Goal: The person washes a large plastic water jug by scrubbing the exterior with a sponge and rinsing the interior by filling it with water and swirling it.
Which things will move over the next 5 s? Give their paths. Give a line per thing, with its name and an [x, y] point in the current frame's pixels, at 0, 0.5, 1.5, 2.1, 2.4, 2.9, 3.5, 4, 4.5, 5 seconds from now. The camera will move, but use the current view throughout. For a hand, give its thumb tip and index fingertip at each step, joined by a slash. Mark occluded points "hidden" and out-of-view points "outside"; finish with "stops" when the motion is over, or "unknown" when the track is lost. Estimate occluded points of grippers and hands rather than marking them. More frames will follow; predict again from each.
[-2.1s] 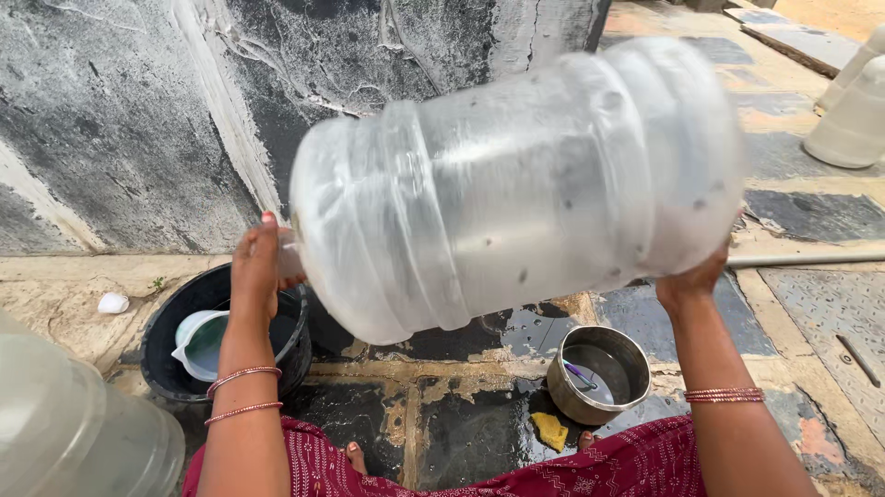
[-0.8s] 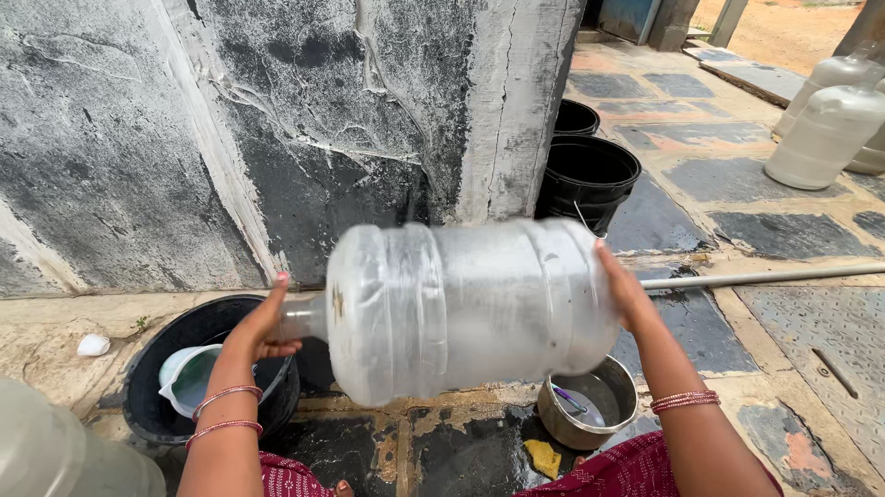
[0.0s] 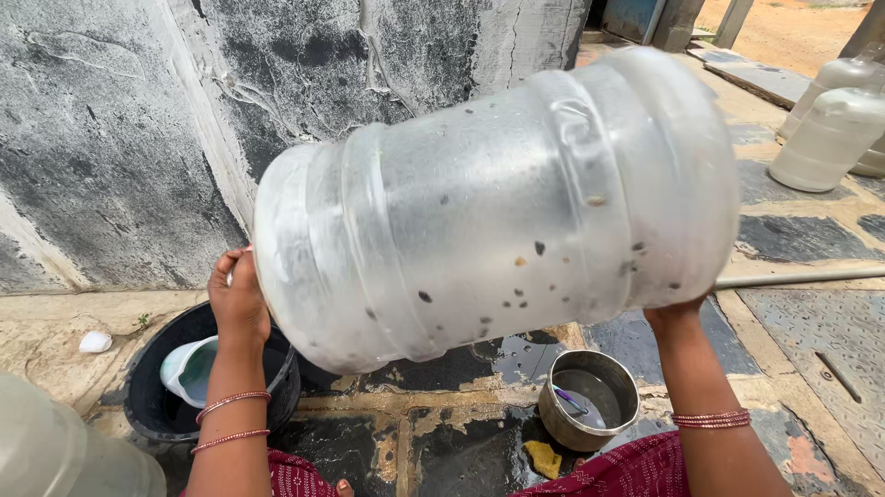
large clear plastic water jug: [491, 221] [487, 357] [488, 354] [532, 216] [471, 280] [481, 185] [486, 253] [476, 229] [494, 223] [493, 322]
left hand: [245, 252]/[239, 259] [330, 318]/[316, 341] [315, 320]/[312, 336] [238, 254]/[245, 257] [284, 267]/[288, 288] [243, 256]/[218, 223] [272, 262]/[286, 279] [250, 262]/[249, 255] [253, 261]/[254, 264] [313, 290]/[311, 316]
right hand: [692, 219]/[650, 202] [587, 284]/[613, 301] [593, 280]/[618, 297] [704, 224]/[664, 200] [635, 241]/[611, 245] [711, 230]/[661, 197] [698, 251]/[660, 232] [667, 246]/[636, 227] [701, 235]/[648, 219] [624, 257]/[611, 273]

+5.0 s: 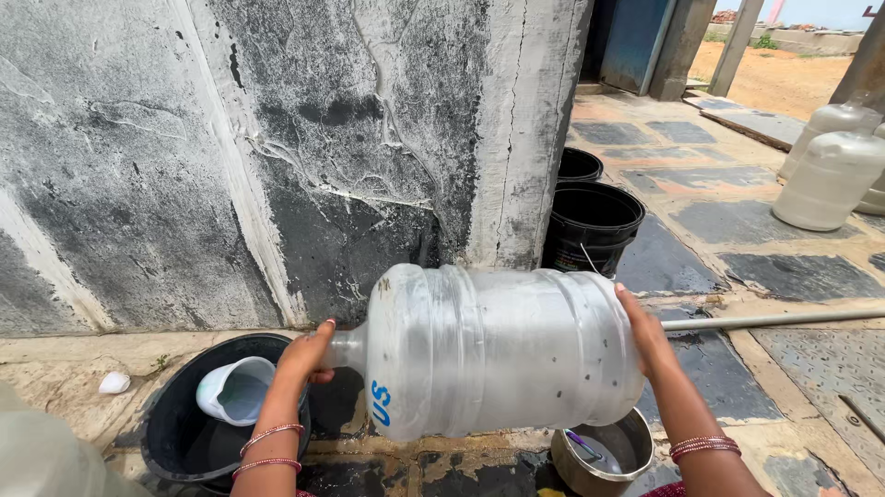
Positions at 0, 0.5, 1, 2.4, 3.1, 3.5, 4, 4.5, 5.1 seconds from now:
large clear plastic water jug: [501, 351] [496, 352] [515, 210] [496, 270] [495, 225] [511, 283] [483, 391] [492, 265] [482, 379]
left hand: [331, 320]/[327, 346] [328, 319]/[316, 343] [284, 285]/[279, 270] [288, 300]/[302, 305] [278, 295]/[273, 270] [273, 297]/[274, 301] [315, 333]/[305, 366] [276, 288]/[275, 284] [331, 323]/[314, 359]
right hand: [623, 287]/[613, 303] [607, 297]/[624, 319] [735, 260]/[702, 213] [683, 275]/[653, 260] [687, 270]/[652, 248] [681, 275]/[641, 258] [585, 321]/[604, 334] [678, 271]/[638, 253] [581, 319]/[602, 336]

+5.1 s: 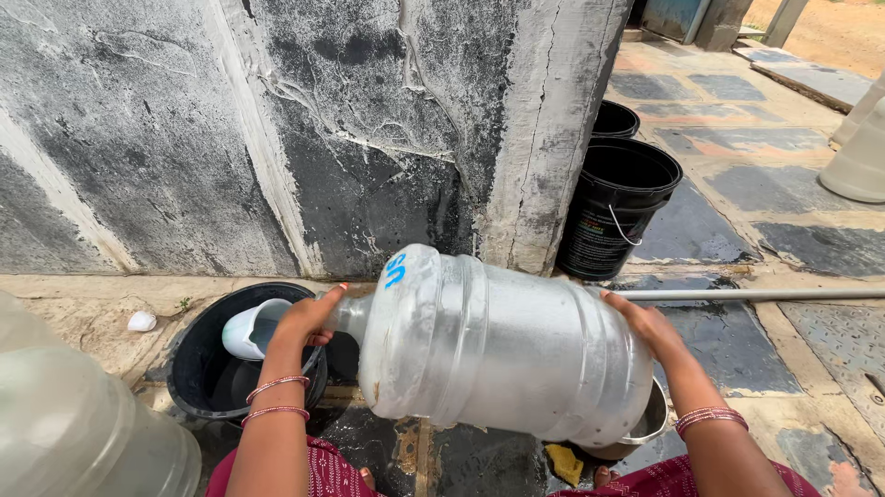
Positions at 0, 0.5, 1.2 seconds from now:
large clear plastic water jug: [498, 348] [535, 217] [405, 344]
left hand: [345, 284]/[327, 319] [265, 249]/[244, 224] [400, 255]/[368, 242]
right hand: [608, 292]/[627, 310] [732, 237]/[670, 211] [536, 296]/[551, 287]

